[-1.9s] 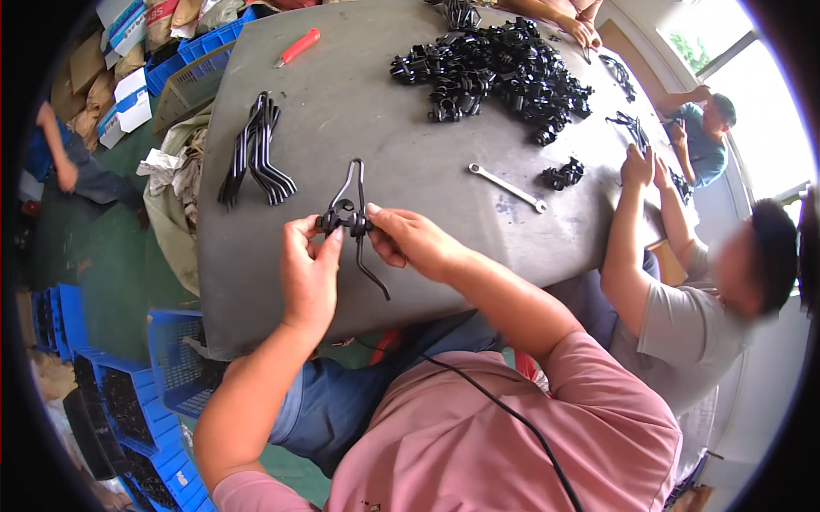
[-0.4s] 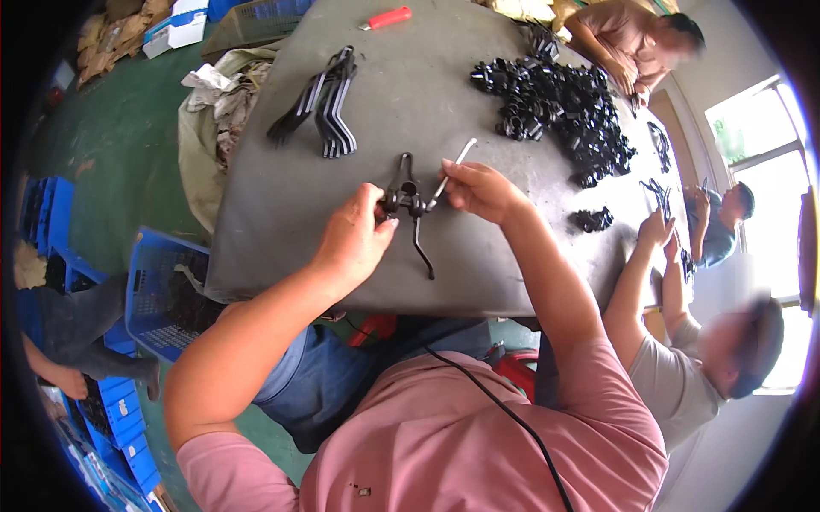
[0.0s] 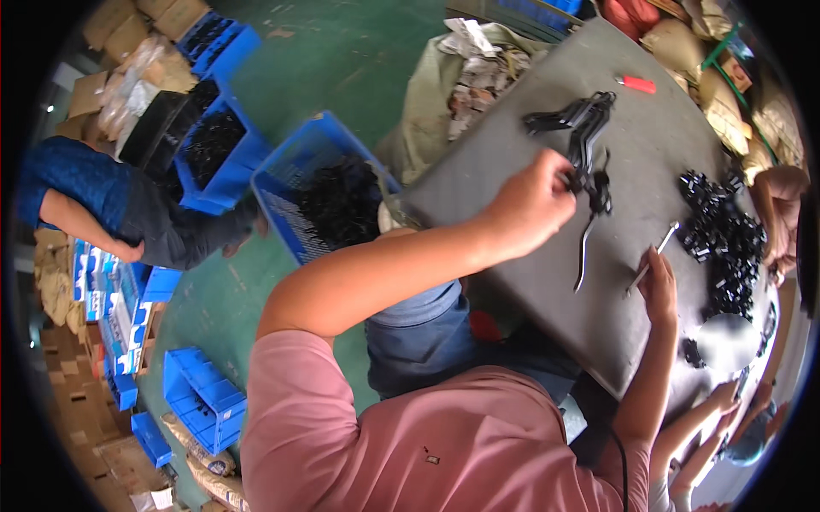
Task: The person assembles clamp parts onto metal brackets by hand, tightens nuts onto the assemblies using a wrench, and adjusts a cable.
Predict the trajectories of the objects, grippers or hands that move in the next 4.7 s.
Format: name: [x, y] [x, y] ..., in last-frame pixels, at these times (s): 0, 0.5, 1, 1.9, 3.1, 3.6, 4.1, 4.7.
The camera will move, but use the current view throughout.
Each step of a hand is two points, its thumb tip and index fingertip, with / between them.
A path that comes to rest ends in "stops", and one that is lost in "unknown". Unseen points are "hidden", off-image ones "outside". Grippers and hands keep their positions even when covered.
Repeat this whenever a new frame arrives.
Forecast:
silver combination wrench: [653, 256] [656, 261] [651, 253] [661, 258] [682, 313] stops
black V-shaped wire bracket: hidden hidden hidden [587, 104] [602, 248] [606, 243] [596, 236] [581, 212]
black clamp body with bolt: hidden hidden hidden hidden [690, 240] [691, 230] [635, 244] [643, 265]
left hand: [568, 200]/[562, 174] [303, 181]/[288, 177] [540, 118]/[522, 85] [576, 110]/[564, 99] [596, 241]/[598, 212] [590, 238]/[601, 213] [580, 224]/[584, 200] [624, 260]/[635, 240]
right hand: [655, 249]/[648, 264] [655, 277]/[664, 283] [654, 264]/[658, 261] [652, 269]/[657, 265] [684, 261]/[698, 248] [677, 250]/[680, 242] [640, 257]/[649, 234] [637, 270]/[645, 254]

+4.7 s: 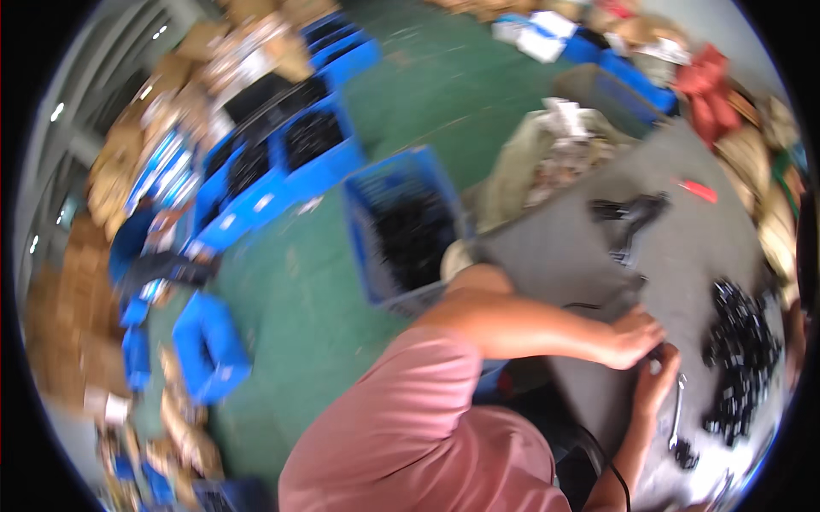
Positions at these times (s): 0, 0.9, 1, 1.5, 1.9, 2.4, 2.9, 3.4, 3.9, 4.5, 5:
black clamp body with bolt: [656, 356] [646, 356] [644, 356] [638, 357] [645, 340] [642, 350] [640, 352] [644, 347] [641, 342] [642, 348] [644, 356]
right hand: [650, 361]/[661, 346] [652, 351]/[657, 342] [650, 350]/[653, 344] [640, 364]/[646, 356] [650, 350]/[653, 343] [648, 358]/[649, 357] [644, 363]/[646, 359] [648, 356]/[648, 358] [658, 373]/[664, 368] [632, 362]/[650, 340] [629, 364]/[649, 353]

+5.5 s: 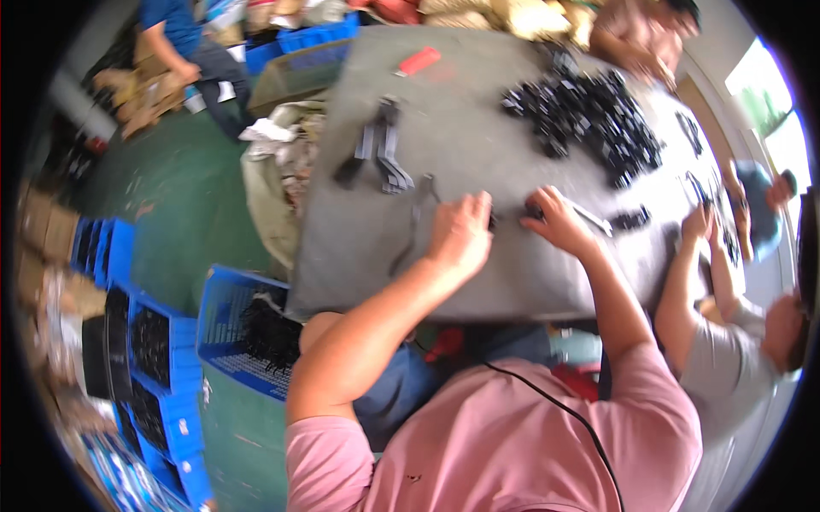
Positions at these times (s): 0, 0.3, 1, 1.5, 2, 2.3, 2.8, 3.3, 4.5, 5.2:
black V-shaped wire bracket: [424, 218] [424, 218] [428, 225] [459, 226] [457, 232] [457, 232] [455, 231] [464, 228] stops
black clamp body with bolt: [491, 220] [487, 221] [481, 220] [493, 225] [503, 229] [505, 228] [505, 234] [507, 232] [503, 231] [462, 227]
left hand: [485, 233]/[482, 198] [441, 232]/[433, 194] [420, 246]/[405, 218] [451, 251]/[435, 221] [450, 261]/[432, 224] [448, 263]/[430, 225] [449, 265]/[431, 226] [458, 263]/[438, 224] [451, 259]/[438, 216] [458, 237]/[455, 208]
right hand: [528, 226]/[531, 207] [537, 228]/[538, 206] [489, 228]/[488, 205] [501, 239]/[494, 229] [517, 229]/[517, 211] [518, 226]/[517, 211] [513, 248]/[506, 221] [524, 246]/[505, 218] [517, 238]/[506, 220] [479, 241]/[472, 216]

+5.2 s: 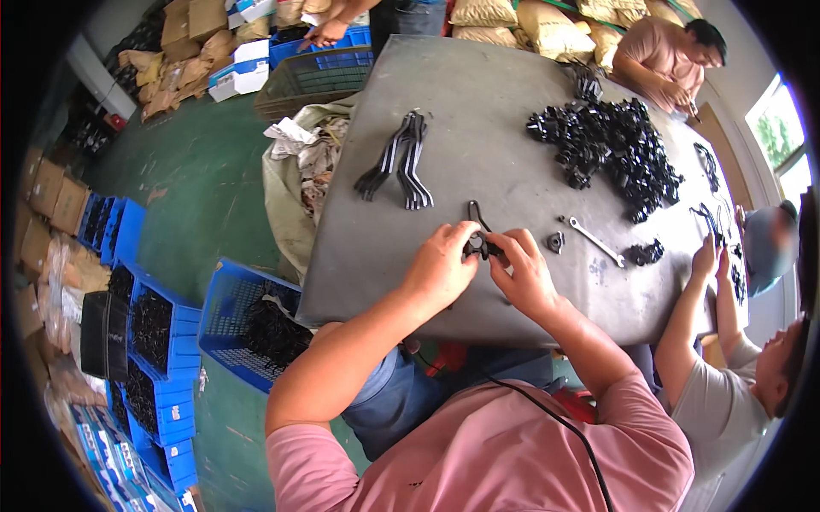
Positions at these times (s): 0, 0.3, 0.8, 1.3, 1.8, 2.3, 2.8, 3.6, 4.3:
right hand: [495, 261]/[492, 237] [505, 261]/[507, 248] [494, 256]/[496, 237] [496, 251]/[494, 240] [497, 251]/[494, 245] [496, 247]/[493, 244] [502, 249]/[501, 240] [491, 241]/[484, 243] [486, 242]/[481, 228]

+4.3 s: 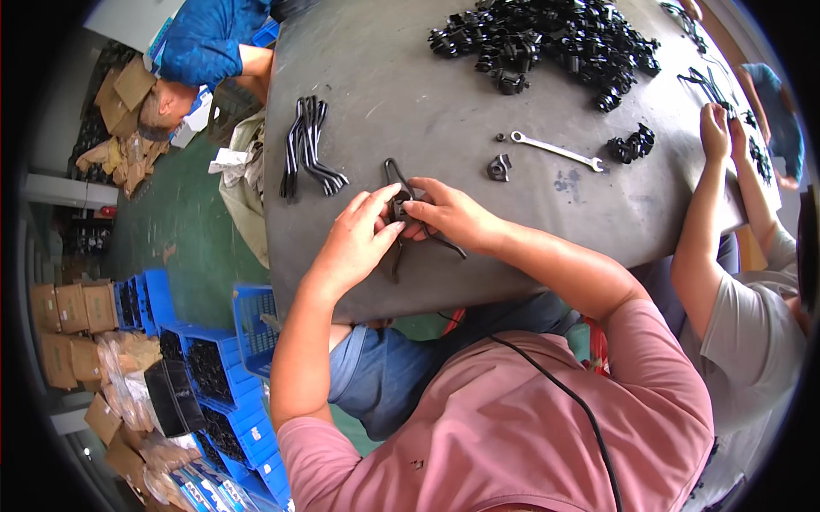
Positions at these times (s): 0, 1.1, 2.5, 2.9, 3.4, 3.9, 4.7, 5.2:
black V-shaped wire bracket: [407, 214] [425, 228] [406, 217] [405, 217] [409, 218] [409, 215] stops
left hand: [395, 231]/[393, 187] [424, 159]/[425, 146] [386, 212]/[379, 197] [385, 212]/[378, 196] [409, 227]/[402, 188] [413, 226]/[410, 191] [414, 227]/[411, 191] [402, 228]/[403, 194]
right hand: [406, 206]/[408, 187] [417, 205]/[409, 193] [412, 201]/[408, 183] [409, 206]/[410, 182] [407, 212]/[414, 186] [414, 209]/[422, 199] [406, 212]/[429, 217] [395, 218]/[429, 215]

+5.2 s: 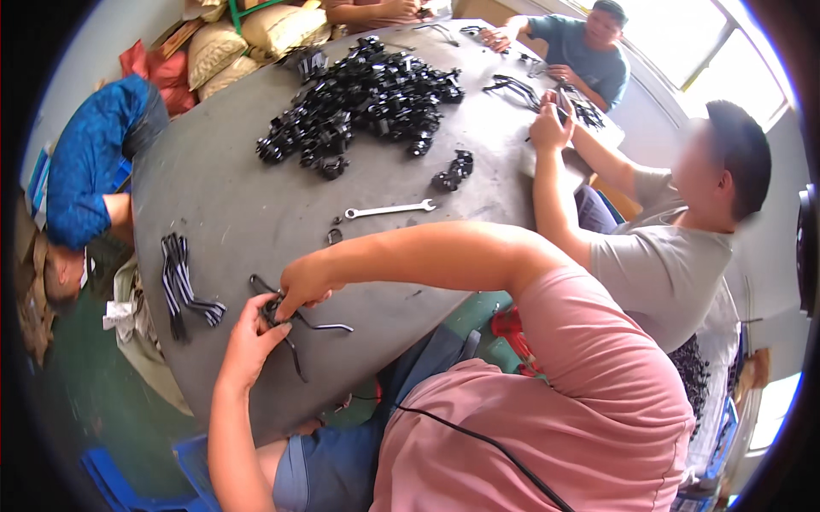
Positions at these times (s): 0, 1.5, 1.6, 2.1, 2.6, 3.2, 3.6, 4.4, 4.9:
black V-shaped wire bracket: [284, 315] [281, 322] [280, 323] [274, 320] [281, 313] [387, 238] [313, 265] [279, 294] [362, 218]
black clamp body with bolt: [274, 311] [277, 313] [276, 312] [270, 313] [284, 303] [396, 223] [322, 248] [277, 277] [368, 205]
small black clamp plate: [334, 236] [334, 236] [334, 236] [334, 236] [334, 236] [332, 237] [288, 269] [268, 289] [361, 215]
left hand: [288, 329]/[277, 299] [275, 331]/[265, 295] [280, 332]/[269, 299] [279, 330]/[267, 300] [288, 326]/[263, 294] [339, 240]/[321, 221] [295, 270]/[288, 261] [275, 301]/[261, 286] [323, 247]/[308, 228]
right hand: [279, 322]/[307, 310] [294, 333]/[288, 287] [292, 326]/[287, 287] [285, 316]/[279, 290] [305, 312]/[291, 285] [403, 233]/[400, 211] [332, 259]/[331, 231] [291, 284]/[286, 262] [378, 216]/[371, 196]

